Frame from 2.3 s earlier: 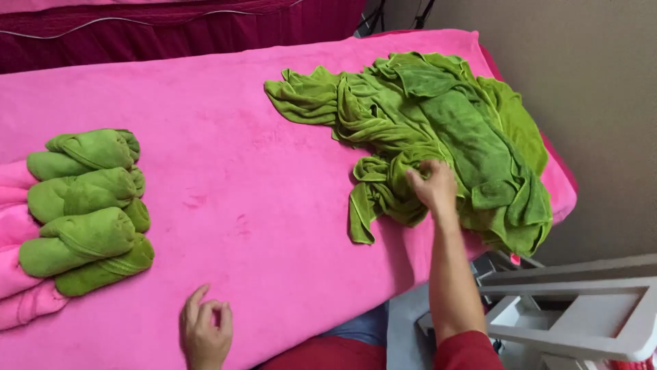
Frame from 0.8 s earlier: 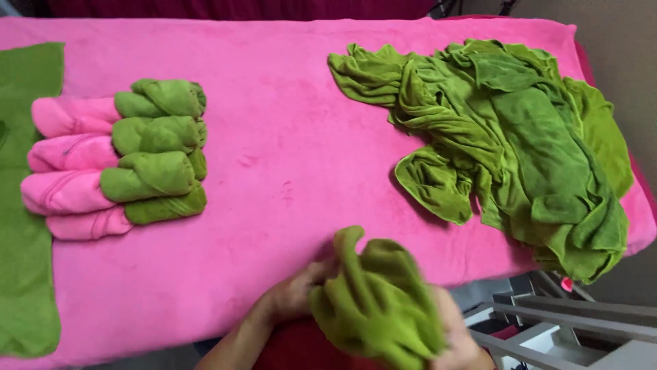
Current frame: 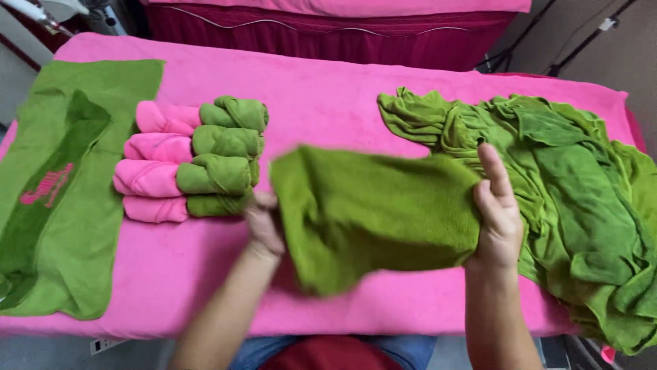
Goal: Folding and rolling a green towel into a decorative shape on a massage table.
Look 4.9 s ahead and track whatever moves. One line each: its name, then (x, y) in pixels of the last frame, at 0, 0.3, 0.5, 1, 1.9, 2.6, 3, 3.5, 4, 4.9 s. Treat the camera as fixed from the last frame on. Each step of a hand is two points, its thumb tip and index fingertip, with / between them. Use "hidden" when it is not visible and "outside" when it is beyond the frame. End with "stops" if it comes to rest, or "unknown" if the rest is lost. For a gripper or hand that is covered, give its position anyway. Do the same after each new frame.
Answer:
green towel: (372, 216) (363, 199) (346, 270) (339, 290) (341, 292) (340, 289) (341, 290) (382, 209) (376, 233) (363, 259)
left hand: (289, 196)/(315, 164) (253, 245)/(252, 198) (266, 334)/(279, 318) (325, 236)/(321, 221) (253, 260)/(250, 257) (290, 228)/(289, 224) (290, 227)/(292, 226) (259, 180)/(255, 172) (261, 180)/(258, 172) (261, 157)/(266, 163)
right hand: (484, 186)/(488, 151) (505, 257)/(513, 214) (432, 330)/(431, 310) (399, 213)/(407, 205) (433, 289)/(433, 281) (404, 242)/(405, 238) (405, 240)/(405, 236) (519, 223)/(523, 215) (525, 230)/(540, 216) (504, 209)/(501, 203)

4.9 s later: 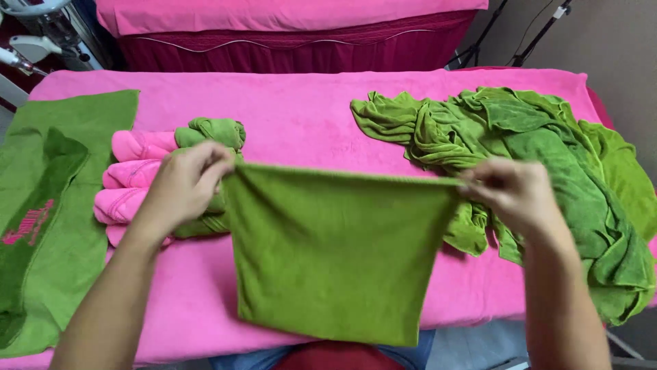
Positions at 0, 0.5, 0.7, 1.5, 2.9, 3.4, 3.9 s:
green towel: (337, 252) (337, 148) (329, 197) (332, 221) stops
left hand: (228, 164)/(233, 169) (244, 183)/(256, 180) (264, 256)/(275, 253) (276, 307)/(278, 296) (307, 263)/(283, 232) stops
right hand: (465, 189)/(462, 183) (453, 178)/(450, 177) (412, 247)/(407, 243) (412, 286)/(409, 285) (366, 248)/(378, 225) stops

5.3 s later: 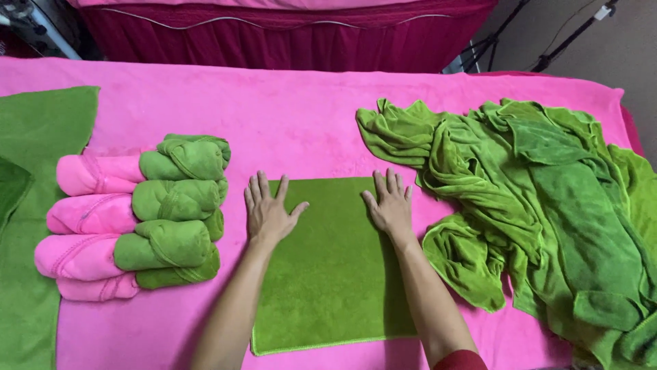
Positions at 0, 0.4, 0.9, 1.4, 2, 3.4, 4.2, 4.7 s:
green towel: (331, 263) (331, 263) (331, 263) (333, 261) (335, 258) (355, 222) (355, 221) (350, 212)
left hand: (306, 203)/(283, 176) (309, 276)/(286, 241) (282, 313)/(268, 281) (249, 311)/(244, 292) (260, 200)/(261, 179) (301, 225)/(317, 210) (303, 218)/(306, 204) (298, 196)/(279, 170)
right hand: (363, 191)/(375, 172) (362, 266)/(379, 236) (365, 301)/(378, 275) (256, 357)/(251, 347) (275, 346)/(267, 349) (414, 252)/(420, 246) (406, 310)/(406, 307) (346, 247)/(350, 223)

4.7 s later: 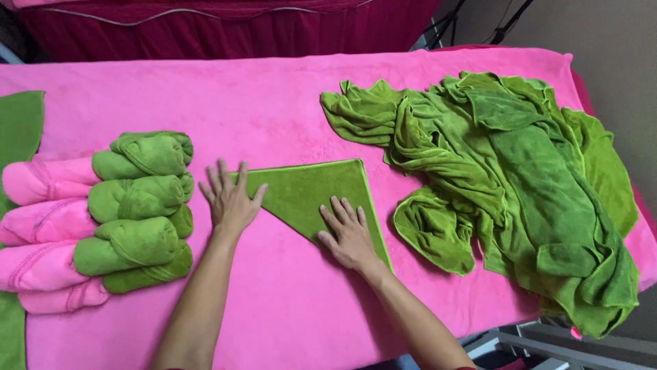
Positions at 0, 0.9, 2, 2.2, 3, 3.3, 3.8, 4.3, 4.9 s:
green towel: (318, 197) (318, 197) (328, 207) (329, 216) (332, 253) (328, 254) (348, 256) (326, 263) (324, 263)
left hand: (265, 187)/(243, 163) (298, 208)/(273, 169) (238, 185)/(238, 182) (239, 191)/(236, 193) (304, 276)/(288, 253) (282, 271)/(256, 240) (320, 223)/(337, 241) (331, 252)/(323, 238) (324, 273)/(292, 230)
right hand: (317, 232)/(320, 208) (322, 234)/(339, 204) (388, 280)/(389, 285) (399, 290)/(399, 290) (356, 217)/(357, 208) (344, 207)/(343, 192) (349, 211)/(348, 203) (367, 263)/(356, 247) (375, 263)/(368, 257)

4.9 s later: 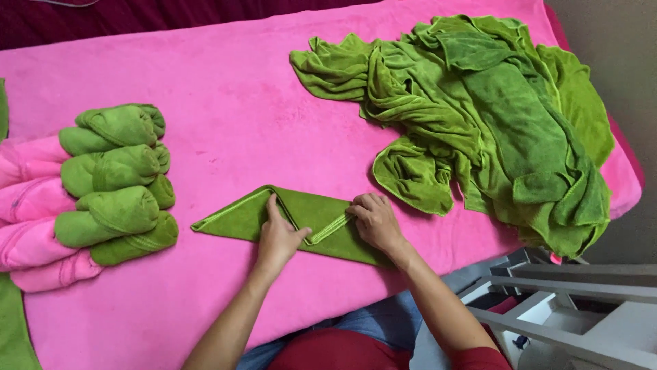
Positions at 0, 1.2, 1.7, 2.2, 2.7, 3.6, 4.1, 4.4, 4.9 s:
green towel: (310, 224) (303, 223) (312, 222) (367, 256) (297, 246) (293, 235) (290, 227) stops
left hand: (308, 232)/(273, 194) (332, 267)/(332, 222) (319, 255)/(322, 221) (335, 293)/(342, 276) (286, 222)/(264, 214) (318, 312)/(305, 309) (308, 352)/(300, 358) (275, 335)/(283, 320) (296, 331)/(311, 306)
right hand: (358, 218)/(350, 213) (377, 254)/(397, 236) (405, 252)/(388, 240) (432, 213)/(405, 200) (241, 138)/(240, 144) (249, 219)/(248, 190) (271, 281)/(261, 237) (301, 364)/(281, 326) (341, 277)/(327, 266)

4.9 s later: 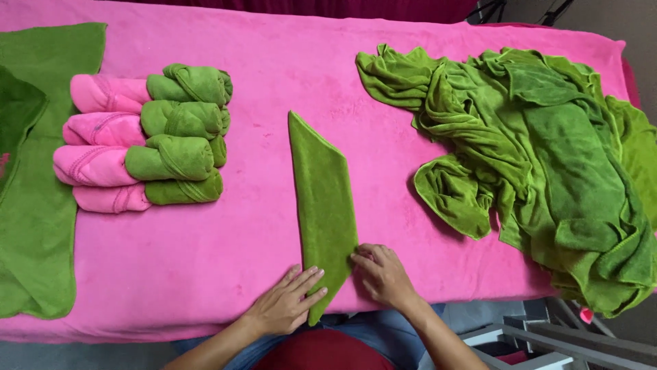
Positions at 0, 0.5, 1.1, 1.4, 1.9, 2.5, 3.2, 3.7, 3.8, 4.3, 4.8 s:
green towel: (324, 211) (325, 193) (323, 192) (323, 189) (323, 185) (323, 191) (320, 184) (318, 182) (317, 183) (316, 173) (316, 163)
left hand: (306, 311)/(326, 290) (311, 238)/(314, 232) (316, 252)/(312, 223) (320, 253)/(328, 233) (318, 257)/(324, 224) (321, 275)/(318, 233) (319, 252)/(315, 231) (309, 227)/(312, 220) (310, 226)/(312, 221) (314, 223)/(308, 210) (314, 206)/(303, 190)
right hand: (362, 270)/(352, 255) (343, 263)/(351, 254) (341, 253)/(350, 257) (340, 250)/(345, 242) (326, 285)/(330, 246) (335, 268)/(330, 253) (320, 245)/(322, 242) (319, 241)/(322, 230) (313, 245)/(314, 228) (316, 212)/(321, 207) (311, 178)/(324, 186)

